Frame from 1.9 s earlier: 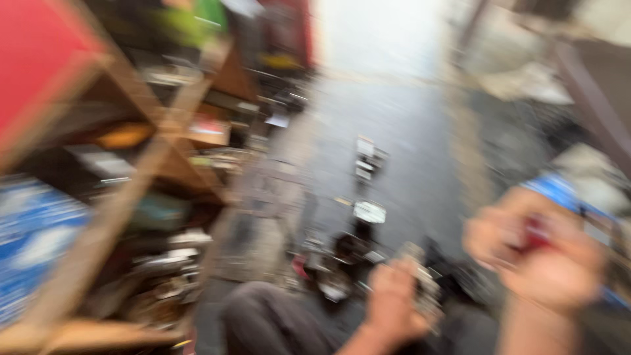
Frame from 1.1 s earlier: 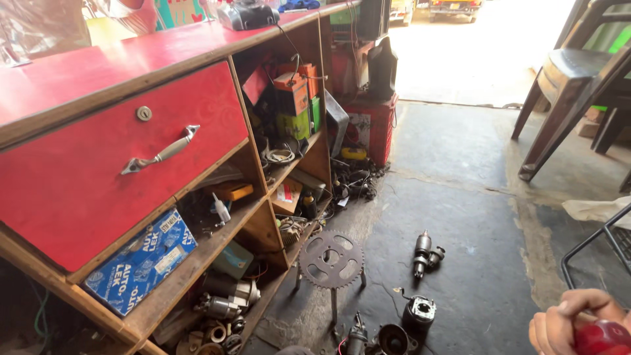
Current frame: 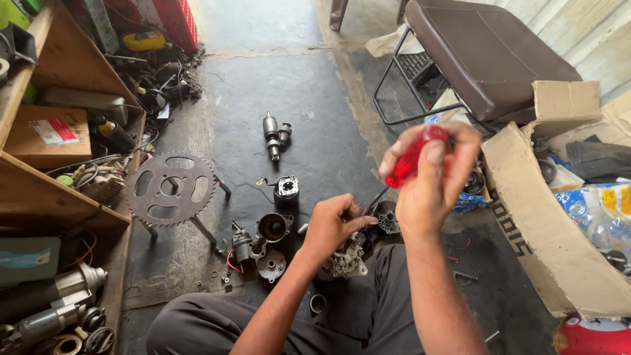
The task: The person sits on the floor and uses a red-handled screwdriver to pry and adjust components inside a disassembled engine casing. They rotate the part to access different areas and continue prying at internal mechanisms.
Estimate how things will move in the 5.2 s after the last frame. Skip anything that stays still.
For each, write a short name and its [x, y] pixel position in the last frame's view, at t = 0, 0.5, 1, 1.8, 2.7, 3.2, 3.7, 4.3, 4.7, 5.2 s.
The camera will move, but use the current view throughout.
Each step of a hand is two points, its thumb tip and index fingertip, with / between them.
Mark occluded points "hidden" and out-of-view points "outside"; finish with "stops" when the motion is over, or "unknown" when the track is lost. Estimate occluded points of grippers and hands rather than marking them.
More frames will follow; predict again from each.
red-handled screwdriver: [399, 176] [401, 171] [403, 183] [410, 171] [420, 177] [423, 177] [458, 179] [422, 174] [407, 175] [391, 178]
left hand: [371, 220]/[356, 213] [374, 216]/[358, 209] [338, 228]/[348, 206] [354, 224]/[369, 206] [349, 237]/[353, 222] [354, 235]/[352, 223] [359, 222]/[345, 221] [330, 225]/[339, 218] [334, 225]/[339, 220] [356, 228]/[345, 209]
right hand: [443, 149]/[432, 132] [419, 153]/[402, 151] [366, 204]/[370, 193] [376, 195]/[380, 193] [374, 200]/[377, 197] [376, 198]/[383, 196] [400, 193]/[405, 182] [374, 191]/[382, 177] [367, 195]/[373, 185] [439, 135]/[425, 126]

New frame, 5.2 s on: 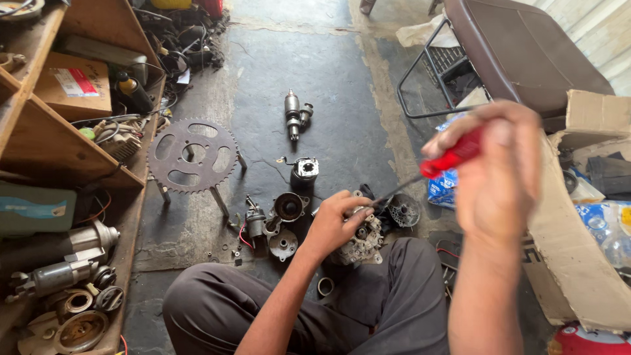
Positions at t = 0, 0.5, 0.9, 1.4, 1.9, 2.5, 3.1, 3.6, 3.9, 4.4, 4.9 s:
red-handled screwdriver: [434, 168] [429, 166] [425, 164] [419, 158] [424, 163] [431, 159] [418, 160] [423, 155] [427, 153] [429, 153] [437, 165]
left hand: [373, 216]/[363, 197] [373, 259]/[348, 210] [373, 261]/[348, 210] [371, 257]/[348, 208] [374, 262]/[349, 207] [379, 200]/[378, 190] [354, 218]/[355, 203] [353, 221]/[352, 206] stops
right hand: [498, 128]/[478, 118] [497, 124]/[467, 137] [496, 120]/[470, 142] [486, 101]/[440, 128] [519, 90]/[454, 125] [435, 141]/[414, 149] [382, 191]/[384, 185] [381, 190]/[383, 181] [384, 178]/[384, 172] [386, 175]/[389, 170] [382, 186]/[390, 173]

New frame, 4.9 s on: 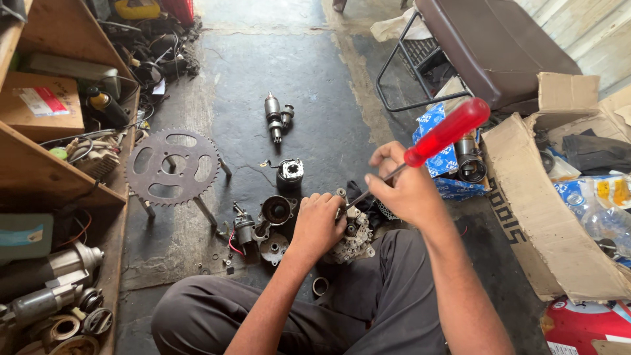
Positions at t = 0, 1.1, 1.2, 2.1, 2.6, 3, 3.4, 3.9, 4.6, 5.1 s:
red-handled screwdriver: [416, 157] [418, 159] [427, 165] [562, 213] outside stops
small brush holder: [349, 212] [349, 212] [349, 212] [349, 212] [349, 212] [346, 209] [351, 208] [384, 207] [363, 195] [367, 202]
left hand: [344, 217]/[341, 206] [345, 217]/[341, 207] [345, 216]/[341, 207] [311, 188]/[317, 190] [332, 213]/[336, 208] [334, 212]/[338, 205] [339, 210]/[343, 204] [359, 230]/[333, 207] [353, 258]/[328, 212] [281, 220]/[321, 211]
right hand: [366, 181]/[373, 169] [368, 186]/[375, 177] [373, 178]/[380, 177] [503, 238]/[502, 227] [394, 308]/[389, 296] [351, 220]/[346, 200] [356, 212]/[353, 197] [395, 206]/[394, 191] [362, 191]/[364, 184] [387, 247]/[386, 239]

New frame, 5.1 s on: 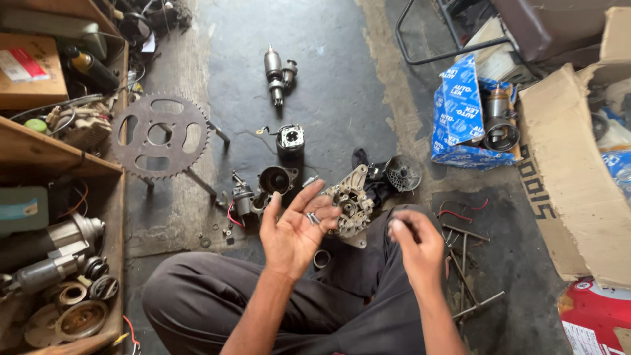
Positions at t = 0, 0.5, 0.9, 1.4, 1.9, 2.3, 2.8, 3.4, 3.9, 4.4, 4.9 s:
small metal screws: [313, 218] [344, 211] [366, 206] [391, 200] [383, 204] [375, 201] hidden hidden hidden hidden hidden
left hand: [278, 192]/[323, 182] [330, 241]/[358, 226] [341, 247]/[355, 235] [376, 223]/[330, 186] [357, 238]/[341, 178] [368, 238]/[335, 183] stops
right hand: [394, 220]/[394, 212] [344, 264]/[342, 246] [377, 260]/[375, 251] [398, 201]/[394, 190] [386, 208]/[387, 198] [380, 203]/[380, 193] [382, 199]/[382, 190] [377, 201]/[376, 191] [376, 201]/[378, 192] [376, 200]/[379, 190] [381, 202]/[378, 189]

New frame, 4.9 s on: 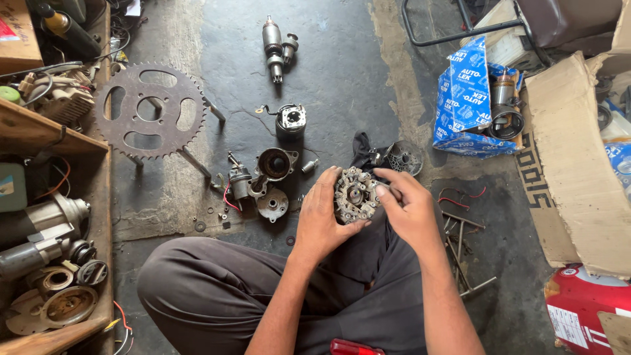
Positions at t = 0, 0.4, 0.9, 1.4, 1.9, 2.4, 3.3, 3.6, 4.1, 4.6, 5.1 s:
small metal screws: hidden hidden hidden hidden hidden hidden [391, 208] [382, 198] hidden hidden hidden
right hand: [383, 188]/[381, 174] [371, 177]/[383, 186] [372, 179]/[386, 188] [373, 180]/[388, 189] [373, 181]/[387, 187] [373, 179]/[387, 186] [396, 213]/[390, 201] [388, 202]/[384, 191] [380, 206]/[376, 195] [382, 209]/[376, 196] [372, 205]/[381, 205]

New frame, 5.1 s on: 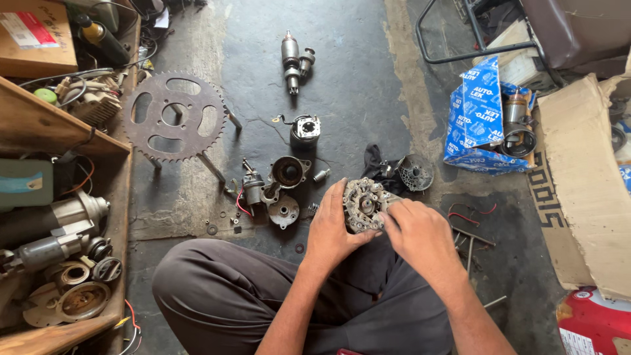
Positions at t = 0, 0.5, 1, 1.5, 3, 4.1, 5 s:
right hand: [383, 216]/[392, 217] [390, 214]/[389, 206] [391, 220]/[389, 210] [391, 217]/[392, 207] [380, 209]/[393, 215] [384, 190]/[395, 195] [383, 190]/[395, 197]

